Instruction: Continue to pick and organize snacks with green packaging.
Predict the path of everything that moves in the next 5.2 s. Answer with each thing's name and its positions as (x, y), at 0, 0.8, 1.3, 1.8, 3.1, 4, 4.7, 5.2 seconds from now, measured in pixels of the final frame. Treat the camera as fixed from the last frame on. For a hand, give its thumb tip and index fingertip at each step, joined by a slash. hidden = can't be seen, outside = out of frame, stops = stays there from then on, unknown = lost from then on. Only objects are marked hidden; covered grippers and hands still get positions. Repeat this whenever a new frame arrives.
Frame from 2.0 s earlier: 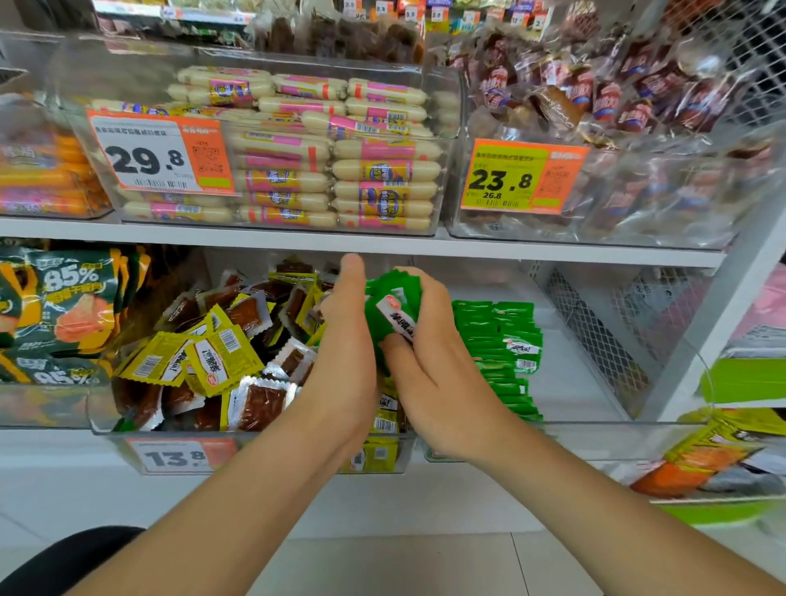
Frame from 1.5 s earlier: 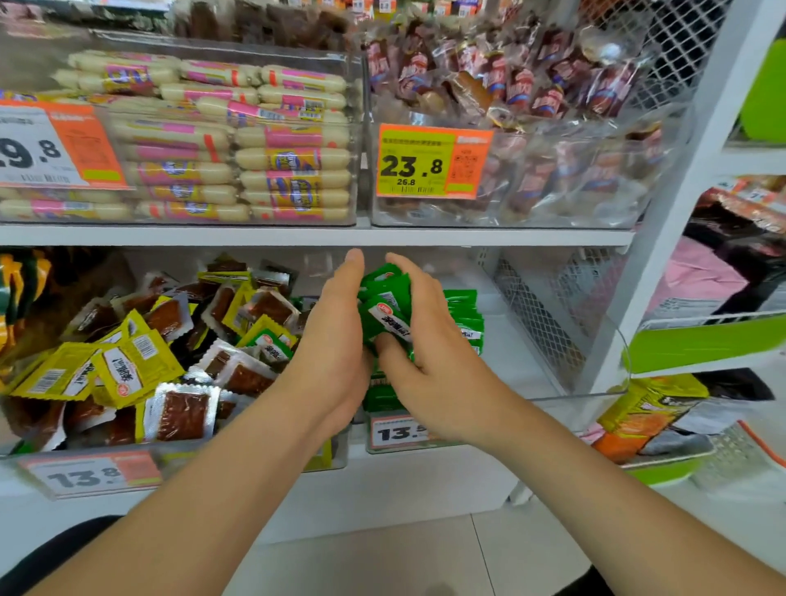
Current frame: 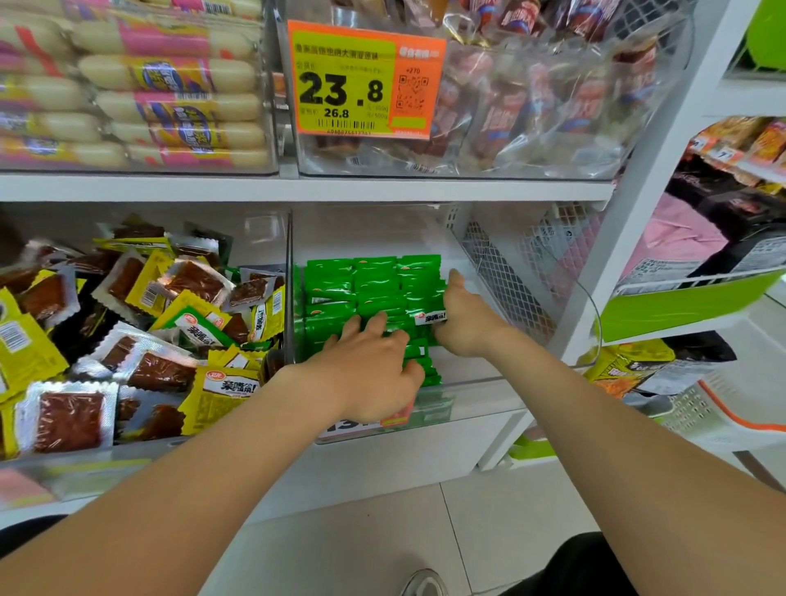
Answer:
bunch of green snack packets: (196, 329) (221, 327) hidden hidden (167, 305) (146, 298) (120, 277) (121, 294)
left hand: (416, 363)/(403, 344) (168, 305)/(211, 307) (174, 344)/(202, 325) (162, 314)/(153, 322) (129, 307)/(155, 305) (66, 304)/(114, 305) (47, 312)/(100, 276) (89, 331)/(104, 328)
right hand: (438, 330)/(453, 277) (275, 313)/(232, 307) (250, 361)/(254, 353) (203, 365)/(210, 346) (161, 330)/(140, 324) (167, 429)/(158, 394) (235, 357)/(188, 325) (229, 340)/(195, 294)

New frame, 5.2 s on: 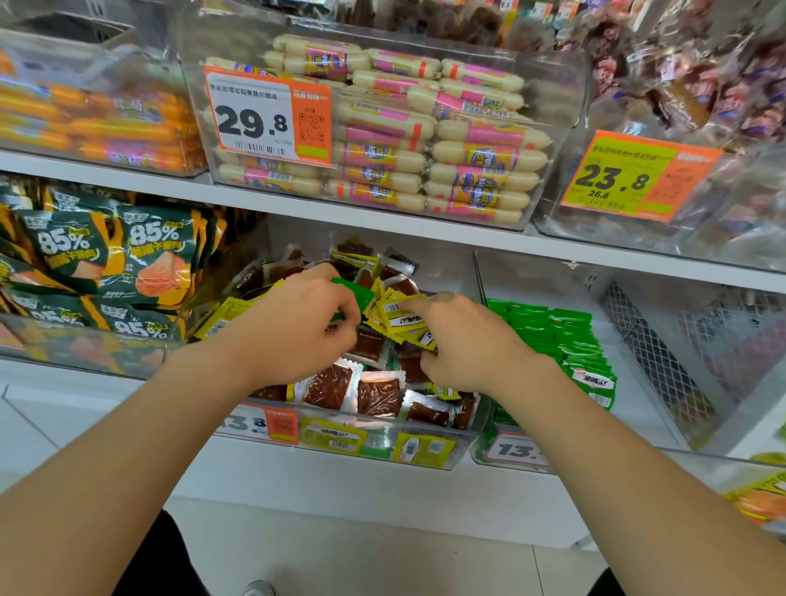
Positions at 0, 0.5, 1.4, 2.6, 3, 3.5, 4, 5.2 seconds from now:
bunch of green snack packets: (352, 297) (331, 289) (332, 296) (323, 273) (329, 276) (340, 299) (377, 296) (404, 327)
left hand: (358, 323)/(361, 323) (324, 342)/(345, 304) (313, 298)/(336, 291) (304, 280)/(331, 283) (303, 280)/(336, 283) (330, 286)/(339, 256) (359, 291)/(364, 261) (299, 326)/(359, 291)
right hand: (427, 352)/(406, 309) (371, 395)/(373, 372) (380, 389)/(330, 340) (390, 339)/(365, 283) (394, 322)/(389, 300) (414, 287)/(418, 283) (380, 296)/(376, 250) (413, 327)/(411, 298)

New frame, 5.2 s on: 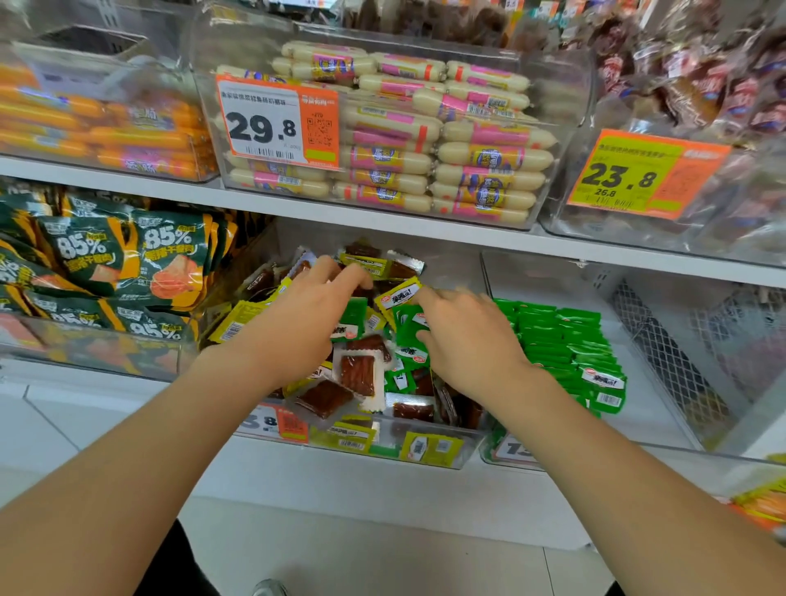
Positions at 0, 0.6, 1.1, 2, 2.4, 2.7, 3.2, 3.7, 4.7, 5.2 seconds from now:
bunch of green snack packets: (411, 327) (421, 311) (392, 340) (430, 293) (419, 289) (399, 300) (416, 314) (421, 323) (403, 296) (391, 303)
left hand: (309, 327)/(367, 292) (377, 393)/(365, 346) (356, 334)/(354, 294) (317, 325)/(345, 266) (332, 266)/(343, 254) (356, 298)/(376, 283) (378, 340)/(386, 317) (379, 413)/(394, 367) (361, 255)/(408, 270) (406, 280)/(409, 276)
right hand: (420, 327)/(418, 299) (430, 320)/(430, 291) (396, 352)/(404, 315) (423, 293)/(441, 277) (418, 287)/(415, 270) (402, 309)/(387, 262) (440, 340)/(418, 288) (433, 341)/(428, 292) (403, 291)/(390, 278) (420, 283)/(421, 263)

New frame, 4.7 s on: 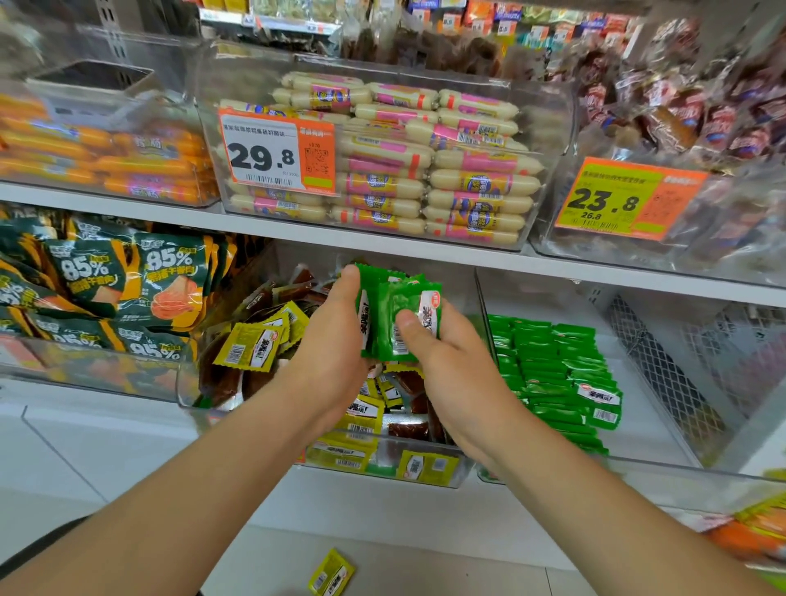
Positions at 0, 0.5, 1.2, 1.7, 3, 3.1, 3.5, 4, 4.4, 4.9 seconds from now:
bunch of green snack packets: (398, 316) (387, 323) (404, 319) (435, 326) (599, 412) (596, 412) (600, 414) (611, 424) stops
yellow snack packet: (332, 574) (332, 574) (332, 574) (332, 574) (332, 574) (332, 574) (332, 574) (332, 574) (332, 574) (321, 561)
left hand: (356, 276)/(403, 290) (400, 301)/(404, 296) (400, 267)/(400, 294) (397, 266)/(452, 296) (582, 428)/(563, 410) (593, 430)/(559, 414) (587, 408)/(577, 410) (445, 510)/(409, 517) (314, 585)/(310, 581) outside/(346, 576)
right hand: (398, 311)/(385, 299) (414, 304)/(416, 284) (405, 332)/(405, 300) (445, 367)/(458, 288) (614, 443)/(621, 382) (613, 434)/(620, 383) (626, 445)/(625, 397) (501, 481)/(501, 490) (406, 588)/(405, 595) (416, 579)/(406, 580)

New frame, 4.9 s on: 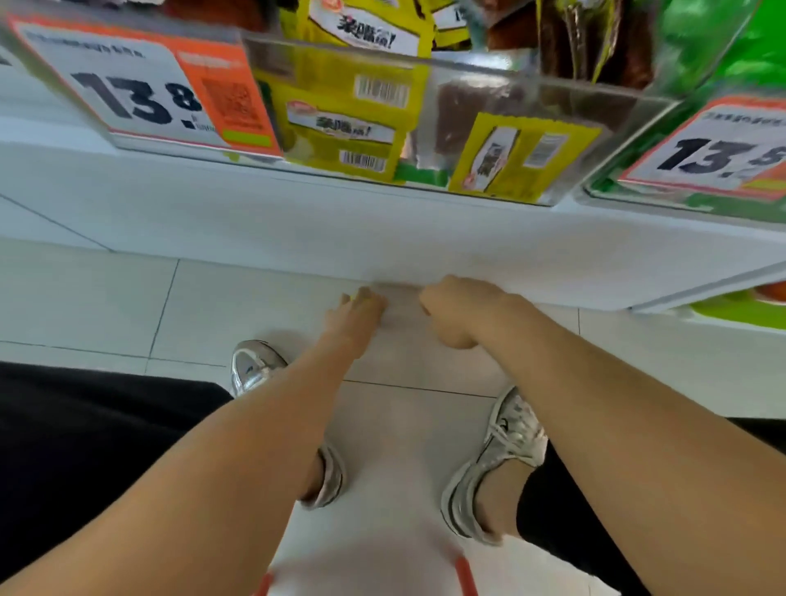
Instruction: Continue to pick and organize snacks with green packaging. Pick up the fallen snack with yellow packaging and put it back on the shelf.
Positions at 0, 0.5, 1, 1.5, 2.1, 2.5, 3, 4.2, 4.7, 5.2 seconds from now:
yellow snack packet: (348, 301) (401, 318) (475, 226) outside hidden hidden hidden hidden hidden hidden
left hand: (351, 329)/(374, 313) (394, 308)/(396, 306) (463, 268)/(454, 277) (370, 62)/outside outside outside outside (356, 66)/(316, 1) outside (268, 18)/outside
right hand: (452, 318)/(441, 318) (452, 324)/(451, 328) (482, 281)/(576, 265) outside (460, 28)/outside outside outside outside (355, 18)/(472, 27) (397, 161)/(367, 5)

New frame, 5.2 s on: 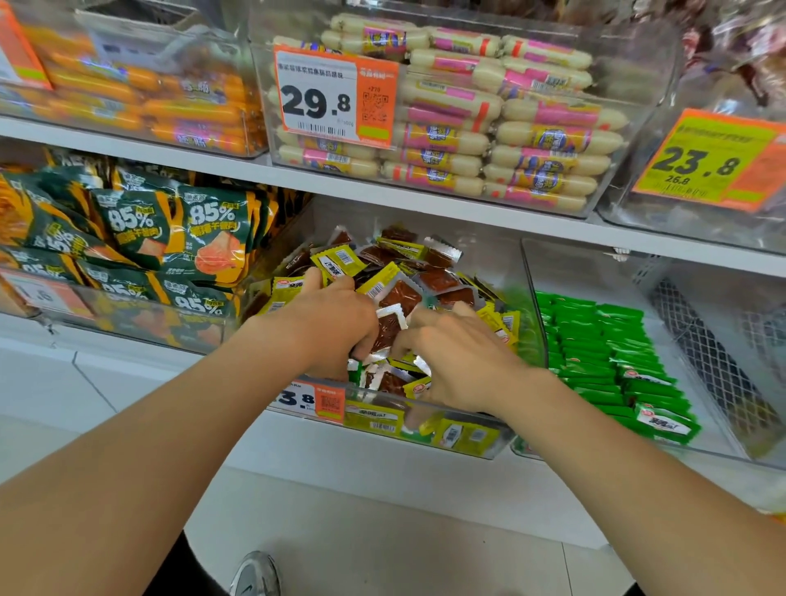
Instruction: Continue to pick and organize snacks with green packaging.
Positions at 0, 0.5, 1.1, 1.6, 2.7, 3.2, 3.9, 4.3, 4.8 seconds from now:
small bunch of green snack packets: (354, 369) (352, 330) (362, 333) (375, 295) (417, 285) (476, 293) (701, 373) (675, 424) (665, 426)
left hand: (349, 362)/(358, 352) (357, 306)/(366, 288) (364, 303)/(368, 301) (363, 274)/(361, 273) (401, 260)/(429, 270) (460, 295)/(482, 264) (643, 383)/(667, 339) (658, 459)/(631, 433) (657, 460)/(636, 434)
right hand: (404, 435)/(393, 356) (400, 427)/(373, 368) (408, 435)/(380, 355) (403, 343)/(416, 323) (426, 292)/(422, 263) (475, 290)/(473, 262) (681, 382)/(680, 358) (692, 434)/(664, 412) (695, 450)/(694, 427)

